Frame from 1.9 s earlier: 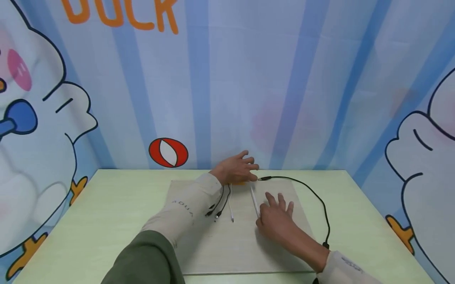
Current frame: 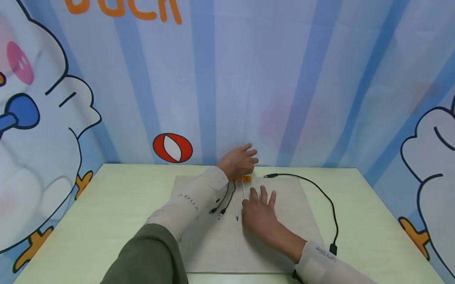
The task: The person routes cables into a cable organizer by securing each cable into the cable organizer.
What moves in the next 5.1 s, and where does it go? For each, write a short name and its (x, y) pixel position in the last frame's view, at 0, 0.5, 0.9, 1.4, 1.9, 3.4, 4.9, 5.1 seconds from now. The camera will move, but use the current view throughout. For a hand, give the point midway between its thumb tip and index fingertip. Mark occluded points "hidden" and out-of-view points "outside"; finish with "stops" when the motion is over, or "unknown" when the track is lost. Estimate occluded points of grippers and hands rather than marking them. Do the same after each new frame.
short white cable: (244, 192) (248, 191) (249, 193) (248, 197) (249, 199) (246, 197) stops
left hand: (242, 169) (243, 170) (243, 169) (243, 169) (242, 169) (264, 172) (310, 186) (313, 190)
right hand: (244, 204) (244, 204) (245, 204) (246, 204) (247, 207) (276, 215) (315, 233) (315, 232)

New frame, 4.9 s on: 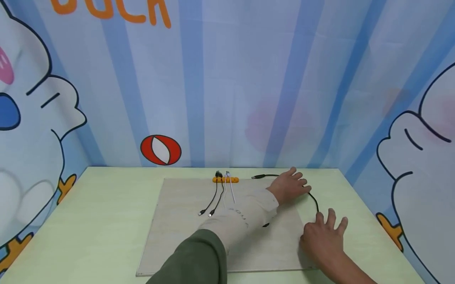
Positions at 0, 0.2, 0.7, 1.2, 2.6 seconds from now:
long black cable: (311, 195) (312, 198) (311, 198) (305, 196) (291, 182)
left hand: (296, 186) (299, 190) (302, 191) (297, 188) (284, 178)

